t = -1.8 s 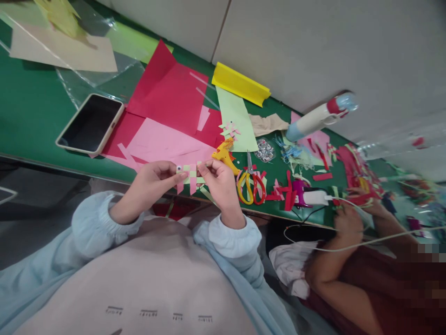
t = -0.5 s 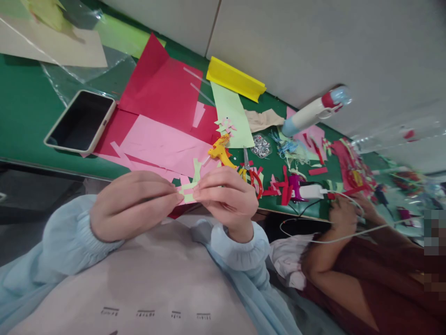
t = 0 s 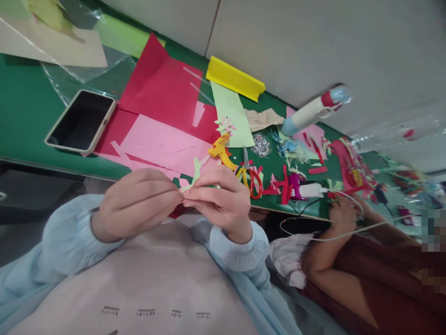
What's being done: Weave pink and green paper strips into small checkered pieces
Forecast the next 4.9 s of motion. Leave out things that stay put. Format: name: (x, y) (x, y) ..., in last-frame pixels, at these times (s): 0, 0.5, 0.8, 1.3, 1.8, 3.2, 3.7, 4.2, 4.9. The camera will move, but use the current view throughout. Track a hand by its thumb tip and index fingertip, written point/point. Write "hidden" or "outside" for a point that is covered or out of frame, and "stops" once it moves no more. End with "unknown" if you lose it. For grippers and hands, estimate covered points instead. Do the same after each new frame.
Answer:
pink and green woven paper fish: (185, 191) (183, 183) (182, 182) (185, 175) (187, 173) (186, 172) (184, 174) stops
left hand: (176, 198)/(184, 204) (184, 178)/(179, 179) (183, 176)/(178, 179) (187, 181)/(179, 187) (186, 181)/(181, 187) (181, 172)/(172, 187) (177, 169)/(175, 177) (177, 167)/(175, 172) (171, 174)/(174, 174)
right hand: (186, 199)/(179, 197) (187, 177)/(187, 172) (185, 175)/(185, 172) (188, 168)/(189, 164) (186, 164)/(188, 164) (191, 164)/(185, 162) (189, 166)/(185, 158) (191, 165)/(189, 155) (191, 167)/(190, 155)

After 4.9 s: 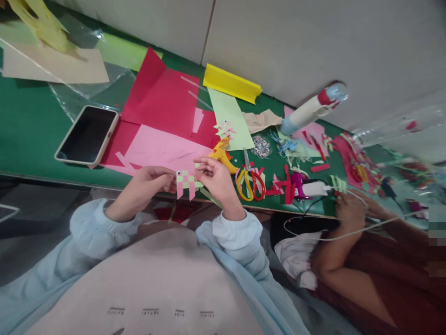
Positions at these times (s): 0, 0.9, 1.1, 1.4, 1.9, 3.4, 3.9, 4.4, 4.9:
pink and green woven paper fish: (187, 181) (178, 175) (176, 176) (176, 176) (184, 175) (194, 182) (190, 183) stops
left hand: (175, 181)/(177, 181) (174, 169)/(170, 157) (176, 167)/(173, 155) (179, 166)/(176, 159) (180, 172)/(179, 167) (191, 184)/(190, 188) (188, 183)/(187, 182) (183, 184)/(186, 187) (182, 187)/(183, 195)
right hand: (193, 173)/(192, 162) (182, 185)/(185, 178) (175, 192)/(184, 189) (183, 179)/(185, 176) (189, 169)/(189, 168) (187, 167)/(186, 168) (183, 174)/(181, 174) (181, 176)/(181, 178) (180, 182)/(182, 183)

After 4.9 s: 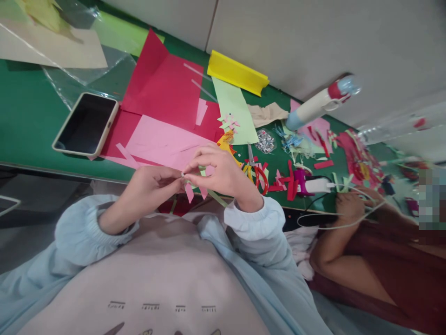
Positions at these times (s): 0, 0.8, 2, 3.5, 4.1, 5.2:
pink and green woven paper fish: (194, 181) (194, 181) (191, 183) (194, 186) (193, 182) (192, 189)

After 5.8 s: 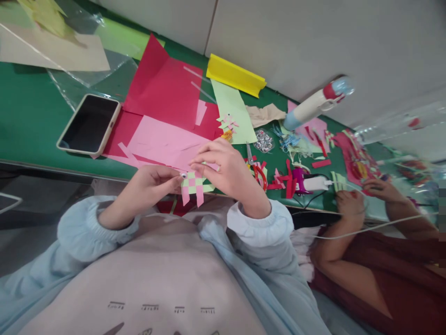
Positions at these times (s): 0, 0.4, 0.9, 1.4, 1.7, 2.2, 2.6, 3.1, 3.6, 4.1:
pink and green woven paper fish: (192, 183) (192, 183) (192, 179) (192, 177) (189, 174) (185, 171) (184, 165) (186, 155) (193, 142) (220, 141)
left hand: (187, 180)/(187, 185) (189, 179)/(189, 185) (188, 178)/(184, 179) (186, 173)/(185, 177) (185, 170)/(184, 172) (184, 170)/(182, 175) (183, 170)/(182, 171) (187, 160)/(183, 162) (194, 147)/(188, 153) (222, 144)/(213, 149)
right hand: (188, 167)/(186, 168) (186, 173)/(189, 176) (192, 169)/(193, 174) (193, 161)/(198, 174) (194, 166)/(192, 166) (192, 164)/(188, 158) (190, 167)/(193, 154) (185, 179)/(189, 174) (208, 181)/(201, 177) (229, 137)/(225, 140)

